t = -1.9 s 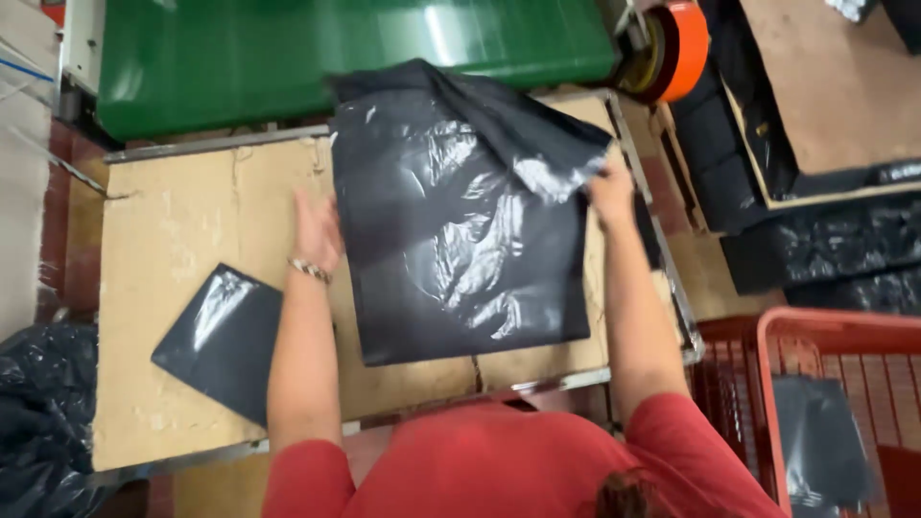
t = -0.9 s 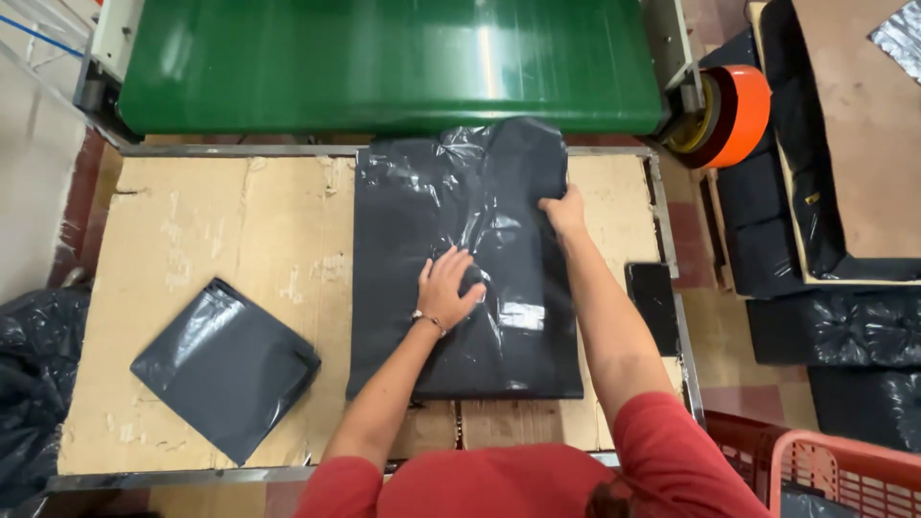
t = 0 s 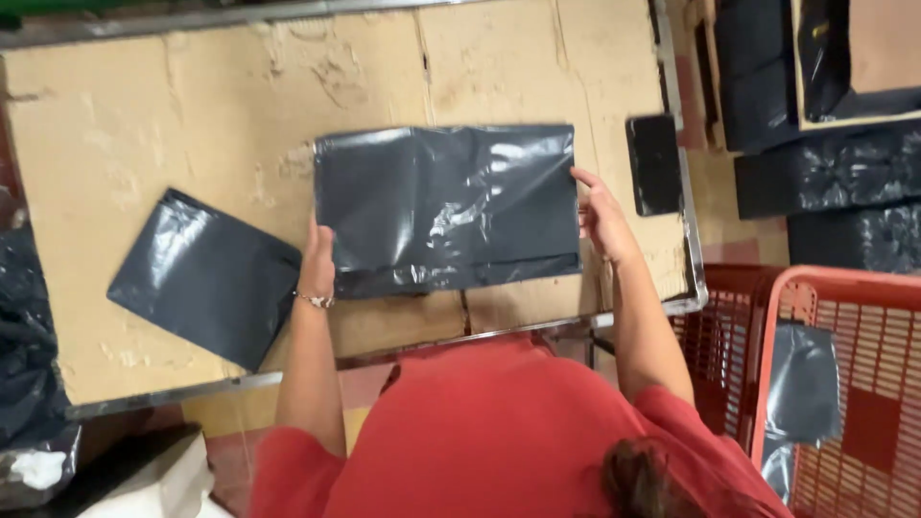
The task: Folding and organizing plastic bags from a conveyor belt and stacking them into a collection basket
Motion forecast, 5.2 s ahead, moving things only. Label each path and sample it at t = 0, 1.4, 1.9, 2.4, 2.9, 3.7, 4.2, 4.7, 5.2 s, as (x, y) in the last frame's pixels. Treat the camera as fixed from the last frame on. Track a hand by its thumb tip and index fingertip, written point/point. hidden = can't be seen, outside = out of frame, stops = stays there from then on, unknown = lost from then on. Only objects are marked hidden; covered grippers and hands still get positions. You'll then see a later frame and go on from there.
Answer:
black plastic bag bundle: (446, 209) (495, 237) (540, 223) (541, 225) (480, 303) (197, 300) (180, 280) (214, 327) (616, 444)
left hand: (321, 222)/(310, 211) (493, 356)/(486, 343) (479, 203)/(466, 199) (497, 188)/(473, 179) (394, 366)/(376, 350) (175, 251)/(154, 247) (205, 280)/(150, 243) (199, 266)/(188, 246) (587, 384)/(606, 320)
right hand: (589, 189)/(575, 171) (483, 329)/(477, 305) (555, 282)/(556, 283) (566, 277)/(561, 280) (506, 268)/(504, 254) (268, 307)/(284, 287) (234, 385)/(190, 354) (241, 337)/(265, 273) (608, 417)/(609, 409)

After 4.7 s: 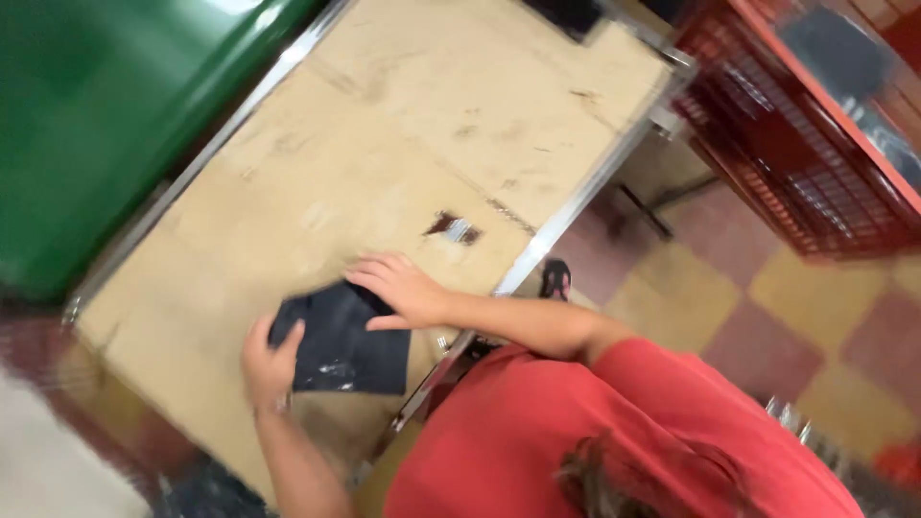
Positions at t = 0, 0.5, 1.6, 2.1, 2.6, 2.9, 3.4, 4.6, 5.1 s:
black plastic bag bundle: (343, 340) (675, 133) (814, 91) (823, 87) (806, 88) (881, 36) hidden hidden hidden
black plastic bag bundle: hidden hidden hidden hidden hidden hidden (36, 38) (257, 324) (242, 322)
left hand: (301, 324)/(284, 317) (617, 114)/(579, 38) (727, 87)/(715, 68) (793, 166)/(753, 150) (814, 143)/(774, 141) (663, 72)/(658, 65) (235, 184)/(248, 188) (341, 493)/(354, 492) (97, 348)/(84, 337)
right hand: (367, 333)/(346, 278) (670, 160)/(667, 161) (866, 112)/(892, 103) (787, 80)/(809, 37) (793, 81)/(808, 42) outside (375, 64)/(368, 66) (437, 287)/(398, 245) (339, 217)/(345, 215)

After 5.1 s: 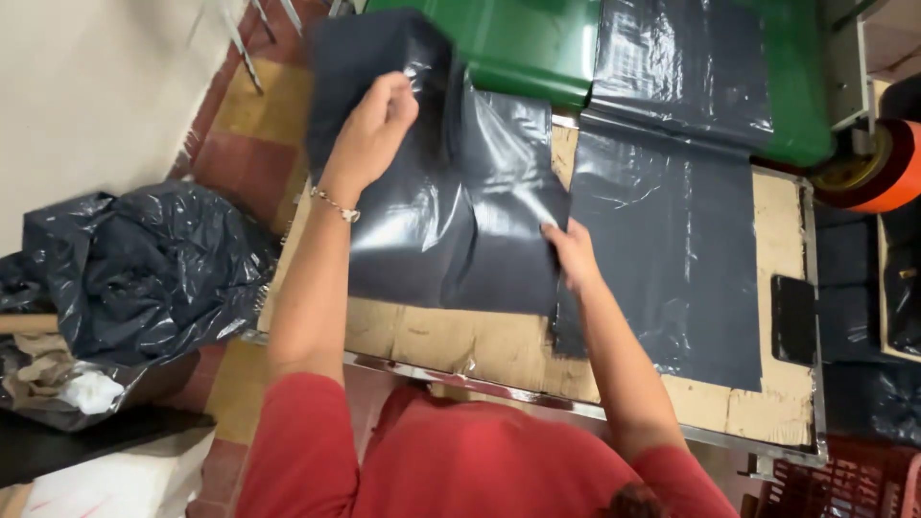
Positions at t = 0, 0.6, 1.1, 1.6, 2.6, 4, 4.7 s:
black plastic bag bundle: (439, 194) (437, 174) (441, 177) (447, 176) (436, 234) (492, 287) (455, 258)
black plastic bag bundle: (669, 165) (669, 165) (669, 165) (669, 165) (669, 165) (669, 165) (633, 266)
left hand: (412, 110)/(405, 95) (348, 273)/(340, 276) (459, 246)/(447, 206) (474, 241)/(469, 210) (363, 251)/(354, 231) (421, 226)/(433, 274) (532, 281)/(543, 260)
right hand: (541, 224)/(543, 227) (524, 277)/(533, 274) (536, 231)/(556, 225) (523, 143)/(534, 138) (545, 295)/(538, 287) (490, 348)/(480, 353) (741, 327)/(758, 327)

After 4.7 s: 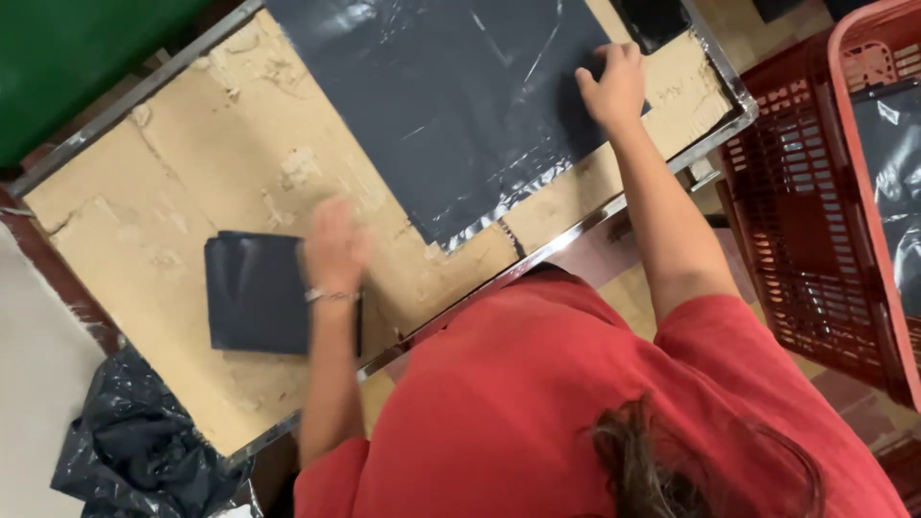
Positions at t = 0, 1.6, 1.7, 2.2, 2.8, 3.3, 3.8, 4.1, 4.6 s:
black plastic bag bundle: (453, 94) (429, 95) (417, 71) (422, 64) (428, 66) (455, 114) stops
left hand: (360, 229)/(350, 202) (168, 138)/(172, 98) (219, 116)/(243, 99) (339, 124)/(317, 120) (465, 91)/(433, 61) (275, 102)/(333, 86) (377, 201)/(339, 174) (370, 222)/(377, 204) (404, 226)/(405, 229)
right hand: (581, 70)/(597, 52) outside outside outside outside (550, 2)/outside (575, 66)/(552, 60) (583, 78)/(562, 47) (560, 148)/(541, 117)

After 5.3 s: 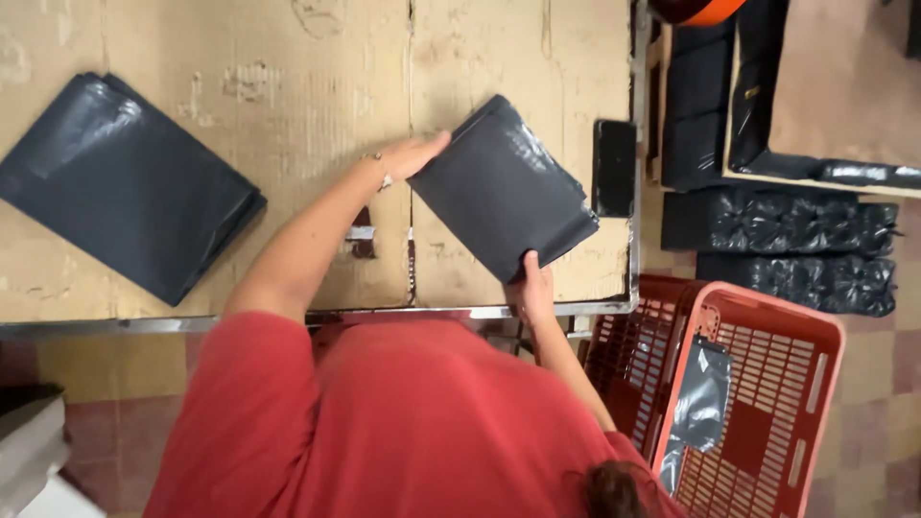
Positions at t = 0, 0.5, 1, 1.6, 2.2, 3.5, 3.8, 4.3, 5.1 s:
black plastic bag bundle: (504, 187) (507, 188) (344, 211) (180, 184) (167, 179) (674, 387) (672, 389) (706, 406) hidden
left hand: (456, 138)/(446, 155) (464, 154)/(441, 138) (243, 213)/(191, 204) (69, 137)/(49, 139) (119, 158)/(44, 105) (489, 279)/(492, 268) (492, 279)/(496, 266) (446, 279)/(448, 260) (190, 261)/(184, 257)
right hand: (532, 248)/(527, 244) (531, 243)/(531, 246) (379, 237)/(393, 209) (229, 214)/(249, 192) (131, 315)/(108, 262) (680, 415)/(673, 412) (669, 414)/(666, 411) (727, 433)/(761, 455) (386, 207)/(424, 186)

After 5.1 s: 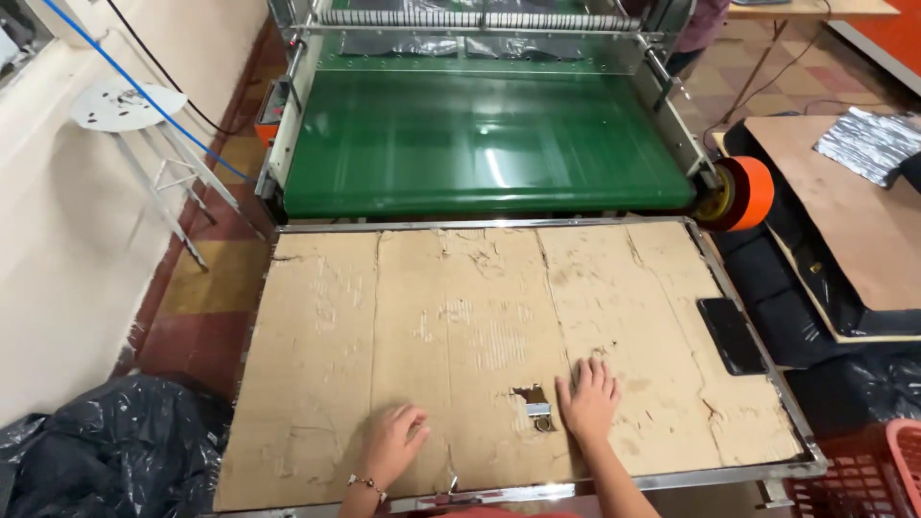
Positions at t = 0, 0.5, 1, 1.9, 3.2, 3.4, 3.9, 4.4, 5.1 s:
black plastic bag bundle: (399, 43) (399, 43) (399, 43) (401, 121) (358, 281) (354, 259) (361, 252) (357, 224) (352, 283)
black plastic bag bundle: (524, 46) (524, 46) (524, 46) (552, 157) (576, 237) stops
left hand: (428, 427)/(424, 424) (419, 383)/(418, 386) (424, 278)/(425, 279) (384, 269)/(382, 278) (329, 365)/(300, 357) (349, 386)/(321, 371) (431, 356)/(414, 326) (428, 347)/(413, 324) (305, 340)/(291, 342)
right hand: (558, 376)/(581, 358) (557, 370)/(576, 357) (562, 269)/(562, 268) (576, 273)/(576, 283) (465, 279)/(472, 276) (467, 277)/(474, 273) (463, 258)/(478, 259) (428, 230)/(441, 228) (491, 370)/(482, 368)

